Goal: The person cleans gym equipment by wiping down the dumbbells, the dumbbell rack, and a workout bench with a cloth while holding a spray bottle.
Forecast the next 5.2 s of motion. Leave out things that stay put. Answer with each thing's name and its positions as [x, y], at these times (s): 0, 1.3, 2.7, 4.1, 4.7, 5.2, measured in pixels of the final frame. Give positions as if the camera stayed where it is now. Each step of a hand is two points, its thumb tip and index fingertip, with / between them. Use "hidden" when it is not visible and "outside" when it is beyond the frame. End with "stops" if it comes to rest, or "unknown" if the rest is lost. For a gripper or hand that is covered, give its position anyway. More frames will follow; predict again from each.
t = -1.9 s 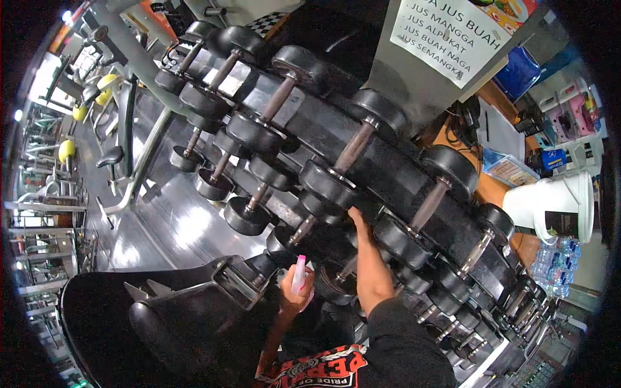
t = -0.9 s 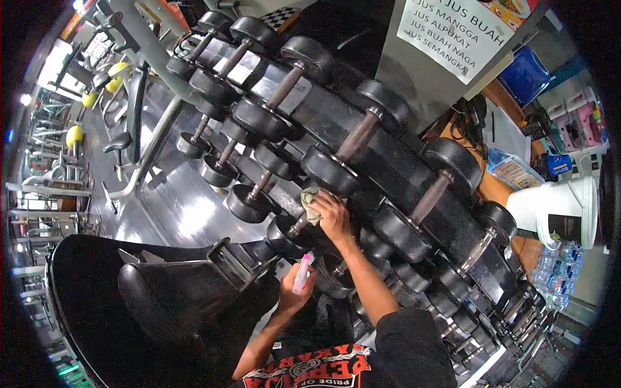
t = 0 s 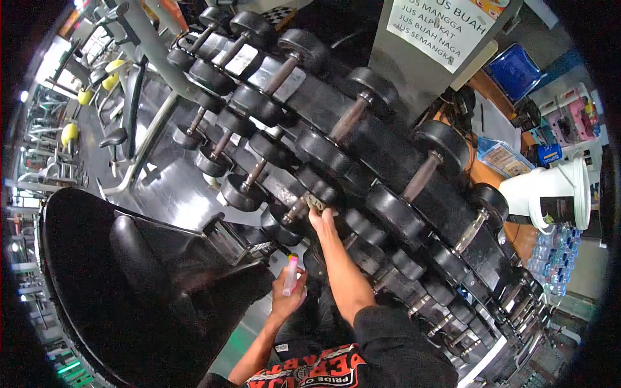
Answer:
spray bottle with pink nozzle: [290, 276] [285, 297] [299, 289] [285, 292] [292, 300] [289, 304]
beige cleaning cloth: [314, 203] [295, 203] [296, 225] [258, 215] [297, 252] [276, 212]
left hand: [305, 275]/[300, 272] [297, 297]/[293, 294] [310, 289]/[307, 284] [298, 291]/[295, 288] [304, 300]/[300, 296] [301, 304]/[296, 301]
right hand: [324, 201]/[321, 196] [299, 211]/[293, 203] [305, 230]/[303, 217] [261, 221]/[254, 220] [300, 261]/[294, 258] [288, 220]/[281, 206]

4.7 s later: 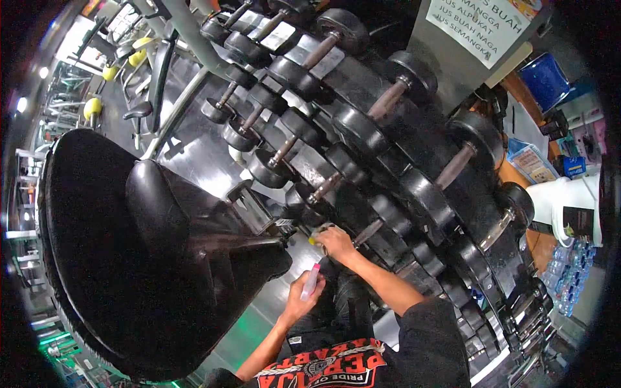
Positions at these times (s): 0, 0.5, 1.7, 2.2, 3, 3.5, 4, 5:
spray bottle with pink nozzle: [310, 282] [306, 286] [324, 291] [313, 306] [393, 275] [461, 165] [470, 136] [469, 150]
beige cleaning cloth: [320, 234] [303, 189] [333, 240] [417, 295] [458, 297] [473, 255] [490, 226] [515, 115]
left hand: [322, 283]/[319, 279] [318, 287]/[314, 283] [340, 295]/[336, 288] [334, 310]/[330, 307] [417, 286]/[412, 280] [479, 181]/[468, 180] [483, 147]/[471, 144] [478, 158]/[469, 153]
right hand: [322, 243]/[316, 239] [316, 198]/[309, 184] [342, 246]/[342, 230] [425, 303]/[420, 285] [477, 313]/[471, 285] [490, 271]/[483, 248] [505, 240]/[497, 223] [514, 139]/[518, 121]

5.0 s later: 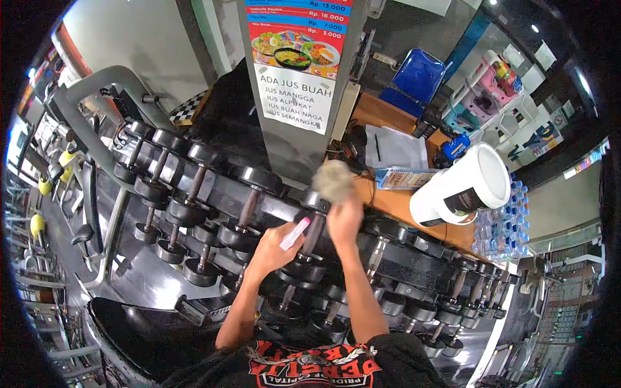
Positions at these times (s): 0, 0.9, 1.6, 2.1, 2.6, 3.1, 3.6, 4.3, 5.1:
spray bottle with pink nozzle: [294, 235] [289, 262] [288, 262] [289, 262] [288, 261] [289, 261] [288, 262] [287, 271] [269, 315]
beige cleaning cloth: [334, 181] [322, 198] [300, 194] [349, 190] [348, 187] [318, 186] [340, 235] [307, 231] [354, 290]
left hand: [302, 238]/[297, 235] [296, 264]/[294, 261] [296, 264]/[294, 263] [296, 264]/[294, 261] [296, 261]/[295, 259] [296, 262]/[294, 259] [295, 264]/[293, 260] [295, 273]/[295, 265] [285, 313]/[282, 311]
right hand: [338, 200]/[337, 185] [326, 207]/[321, 194] [300, 199]/[295, 196] [350, 197]/[344, 189] [352, 171]/[333, 159] [322, 187]/[307, 181] [348, 241]/[350, 228] [322, 232]/[315, 221] [365, 293]/[362, 281]

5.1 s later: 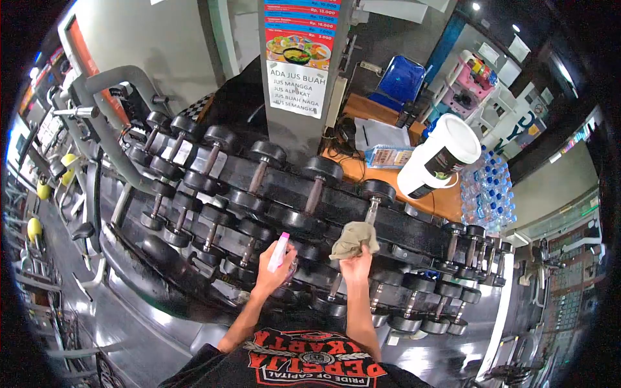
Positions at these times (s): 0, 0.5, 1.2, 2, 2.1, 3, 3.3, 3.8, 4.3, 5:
spray bottle with pink nozzle: [278, 254] [271, 255] [272, 246] [283, 244] [285, 248] [278, 248] [277, 250] [278, 257] [278, 246] [282, 272]
beige cleaning cloth: [354, 240] [293, 184] [333, 184] [318, 200] [314, 209] [308, 212] [310, 212] [317, 214] [315, 234] [321, 245]
left hand: [293, 250]/[291, 250] [285, 252]/[284, 250] [286, 244]/[284, 241] [293, 253]/[294, 238] [294, 256]/[296, 242] [287, 252]/[290, 242] [284, 251]/[289, 244] [285, 260]/[289, 252] [291, 249]/[294, 234] [302, 271]/[297, 260]
right hand: [364, 241]/[360, 231] [302, 177]/[301, 176] [349, 188]/[348, 181] [327, 210]/[316, 197] [329, 215]/[317, 202] [290, 206]/[286, 203] [320, 214]/[310, 203] [322, 214]/[316, 203] [324, 235]/[322, 221] [324, 255]/[315, 247]

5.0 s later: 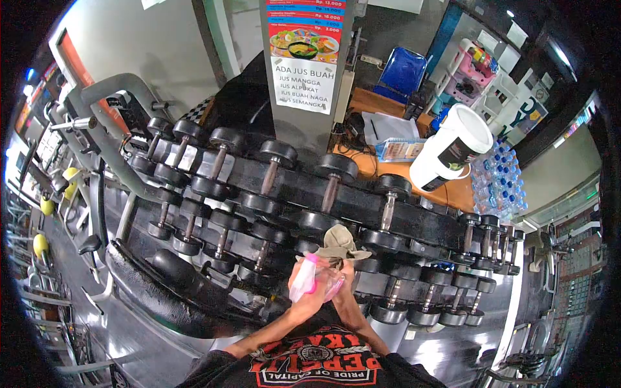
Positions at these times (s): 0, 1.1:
spray bottle with pink nozzle: [307, 278] [300, 248]
beige cleaning cloth: [341, 245] [373, 254]
left hand: [327, 276]/[322, 264] [308, 253]/[306, 250]
right hand: [344, 255]/[334, 247] [390, 254]/[386, 239]

